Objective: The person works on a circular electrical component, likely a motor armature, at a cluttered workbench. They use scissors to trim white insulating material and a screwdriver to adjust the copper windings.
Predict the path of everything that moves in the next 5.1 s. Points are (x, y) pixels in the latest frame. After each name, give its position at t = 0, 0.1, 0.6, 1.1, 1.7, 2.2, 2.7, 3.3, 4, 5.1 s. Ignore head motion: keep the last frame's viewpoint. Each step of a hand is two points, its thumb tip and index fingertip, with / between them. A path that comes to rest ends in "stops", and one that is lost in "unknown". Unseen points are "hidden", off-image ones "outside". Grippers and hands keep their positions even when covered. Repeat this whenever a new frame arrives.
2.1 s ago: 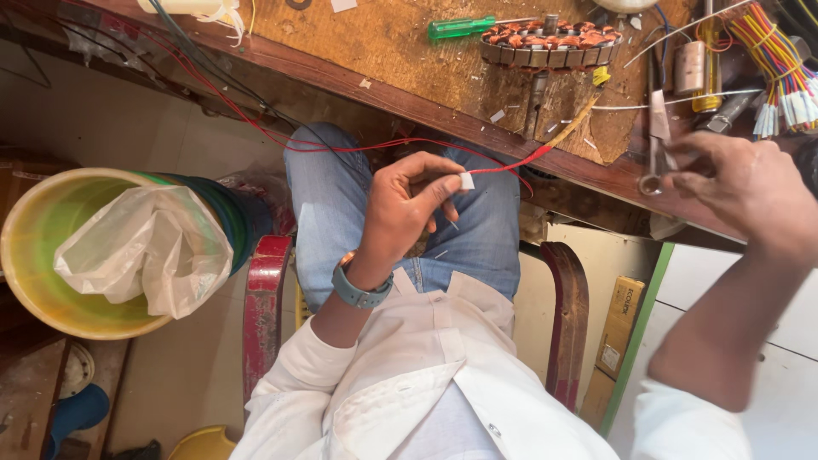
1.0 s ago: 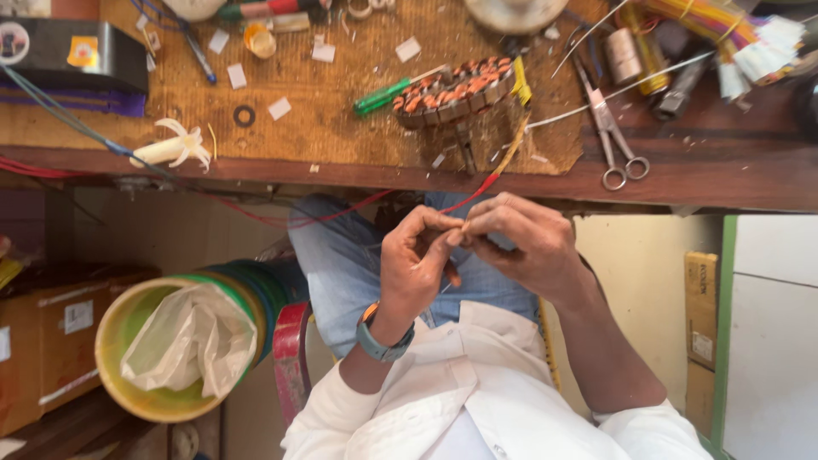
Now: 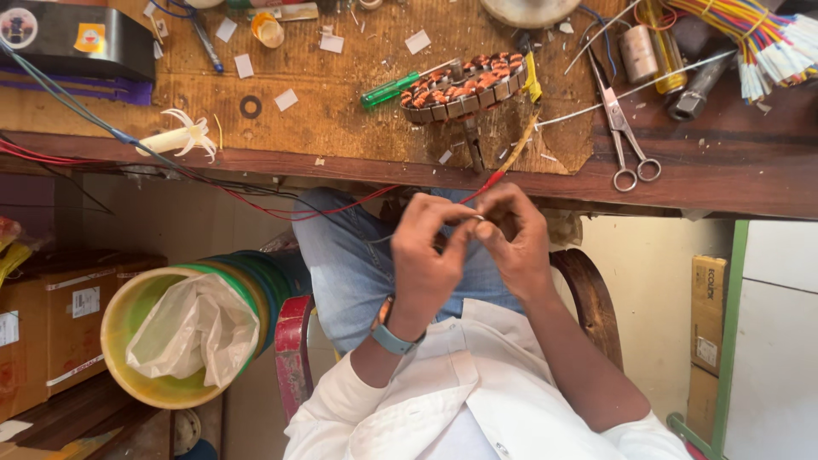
copper-wound motor armature: (463, 89) (463, 89) (463, 89) (463, 89) (463, 89) (463, 89) (463, 89) (473, 89) (476, 83) (481, 77)
small white insulation paper piece: (479, 217) (480, 215) (455, 222) (449, 248) (439, 242) (437, 248) (488, 214) (561, 167) hidden (500, 68)
left hand: (472, 220)/(468, 208) (477, 220)/(474, 208) (450, 225)/(448, 215) (442, 250)/(444, 249) (437, 245)/(430, 249) (437, 253)/(432, 245) (437, 281)/(433, 278) (469, 125)/(477, 67) (483, 102)/(494, 40) (490, 71)/(496, 43)
right hand: (484, 227)/(478, 206) (488, 215)/(494, 195) (462, 223)/(465, 214) (451, 260)/(460, 250) (445, 242)/(448, 236) (445, 257)/(448, 243) (450, 270)/(449, 273) (566, 165)/(573, 158) (512, 88)/(502, 77) (518, 68)/(512, 55)

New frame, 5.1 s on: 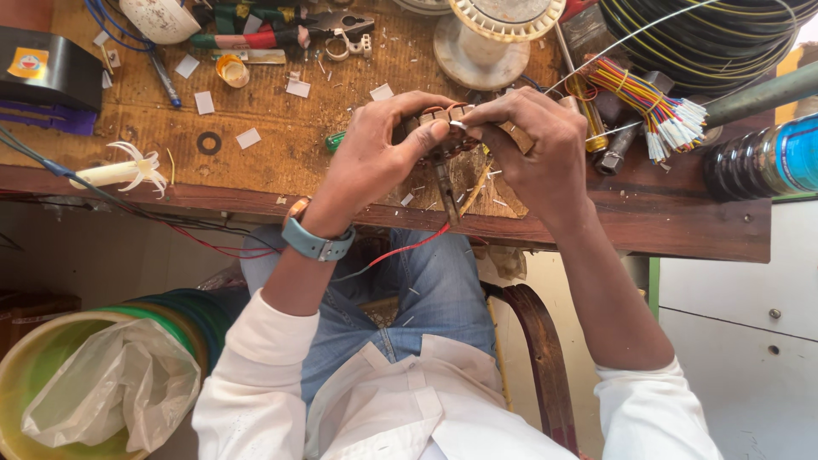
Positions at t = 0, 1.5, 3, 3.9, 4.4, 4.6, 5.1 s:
copper-wound motor armature: (441, 132) (452, 181) (436, 184) (433, 184) (426, 186) stops
small white insulation paper piece: (458, 125) hidden (447, 220) (438, 222) (430, 221) (422, 222) (422, 226)
left hand: (448, 127)/(453, 103) (444, 206)/(456, 165) (458, 230)/(444, 189) (450, 232)/(435, 198) (436, 233)/(408, 204) (433, 233)/(415, 211) (429, 240)/(409, 203)
right hand: (474, 126)/(469, 115) (449, 195)/(465, 171) (454, 218)/(462, 187) (468, 219)/(456, 196) (452, 218)/(458, 189) (443, 227)/(453, 184) (444, 232)/(452, 190)

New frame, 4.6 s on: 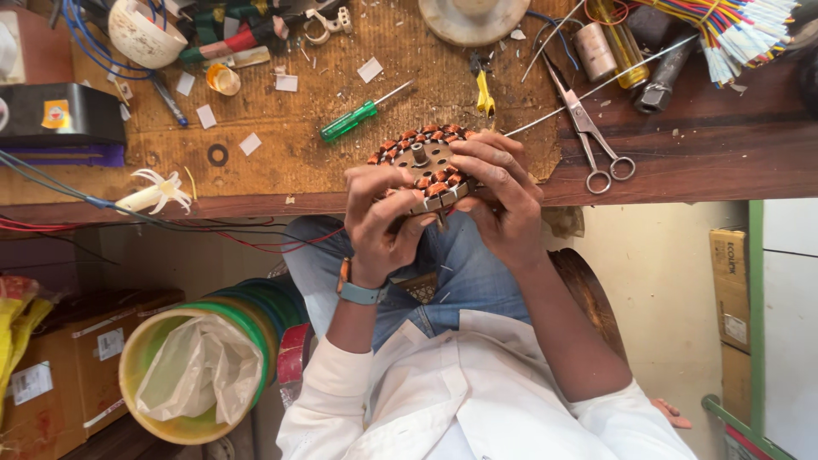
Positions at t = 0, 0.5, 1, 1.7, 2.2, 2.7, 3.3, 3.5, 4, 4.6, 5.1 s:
green-handled screwdriver: (359, 115) (359, 115) (359, 115) (359, 115) (359, 115) (359, 115) (359, 115) (359, 115) (478, 3) (527, 252) (494, 232)
left hand: (439, 214)/(416, 193) (435, 223)/(407, 187) (432, 215)/(418, 190) (439, 220)/(428, 201) (432, 221)/(410, 208) (439, 209)/(429, 199) (424, 191)/(422, 163) (435, 185)/(435, 162) (451, 199)/(433, 168) (455, 202)/(442, 172) (458, 203)/(445, 171)
right hand: (448, 207)/(455, 157) (450, 212)/(456, 164) (452, 215)/(458, 168) (451, 207)/(458, 160) (451, 210)/(456, 165) (457, 205)/(461, 159) (497, 84)/(487, 74) (372, 73)/(353, 51) (494, 27)/(478, 15) (520, 272)/(500, 236) (477, 237)/(485, 209)

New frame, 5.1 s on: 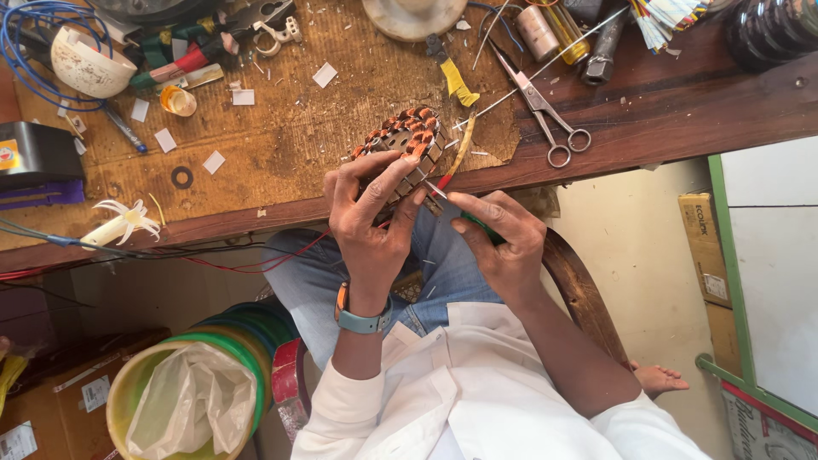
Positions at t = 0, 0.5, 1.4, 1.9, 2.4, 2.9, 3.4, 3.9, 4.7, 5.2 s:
green-handled screwdriver: (468, 215) (450, 204) (450, 223) (450, 216) (463, 229) (444, 231) (443, 226) (433, 234) (435, 238) (435, 226)
small white insulation paper piece: hidden (421, 162) (429, 178) (429, 187) (429, 190) (418, 194) hidden hidden hidden hidden
left hand: (427, 189)/(409, 158) (433, 186)/(414, 152) (436, 193)/(415, 167) (433, 200)/(414, 177) (435, 201)/(417, 176) (424, 202)/(408, 179) (422, 209)/(402, 188) (420, 209)/(402, 192) stops
right hand: (451, 222)/(455, 193) (450, 221)/(452, 189) (450, 228)/(445, 199) (448, 224)/(451, 202) (444, 233)/(449, 203) (428, 236)/(435, 220) (435, 242)/(438, 210) (415, 233)/(421, 211) (431, 251)/(427, 218) (436, 239)/(432, 211)

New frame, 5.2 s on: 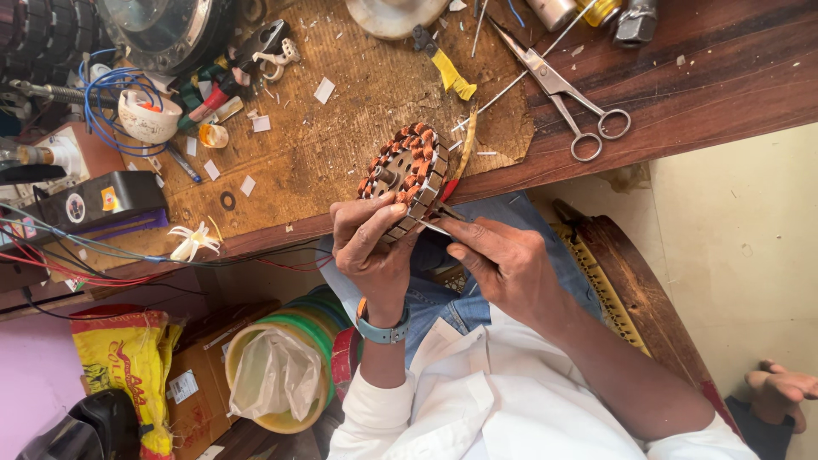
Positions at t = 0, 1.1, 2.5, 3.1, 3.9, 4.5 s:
copper-wound motor armature: (403, 178) (422, 175) (393, 138) (363, 135) (369, 141) (376, 120)
green-handled screwdriver: (447, 235) (460, 233) (452, 197) (503, 106) (288, 55) (416, 50)
left hand: (429, 221)/(399, 205) (444, 220)/(424, 206) (407, 174)/(367, 154) (359, 174)/(326, 143) (366, 169)/(344, 145) (381, 157)/(348, 132)
right hand: (449, 248)/(442, 220) (468, 247)/(450, 257) (455, 214)/(440, 192) (496, 121)/(488, 101) (277, 74)/(262, 49) (411, 49)/(415, 35)

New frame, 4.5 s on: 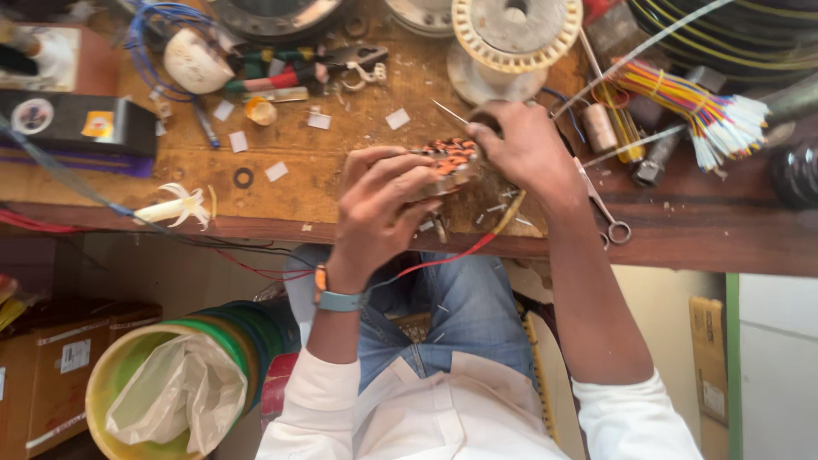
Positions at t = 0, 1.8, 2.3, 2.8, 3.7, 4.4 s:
steel scissors: (592, 194) (592, 194) (592, 194) (592, 193) (597, 228) (424, 308)
green-handled screwdriver: (470, 124) hidden (493, 159) stops
small white insulation paper piece: (276, 171) hidden (283, 163) (309, 165) hidden (357, 245)
left hand: (441, 198)/(435, 167) (328, 217)/(325, 202) (293, 168)/(287, 165) (313, 173)/(298, 155) (304, 208)/(301, 201) (348, 245)/(347, 222)

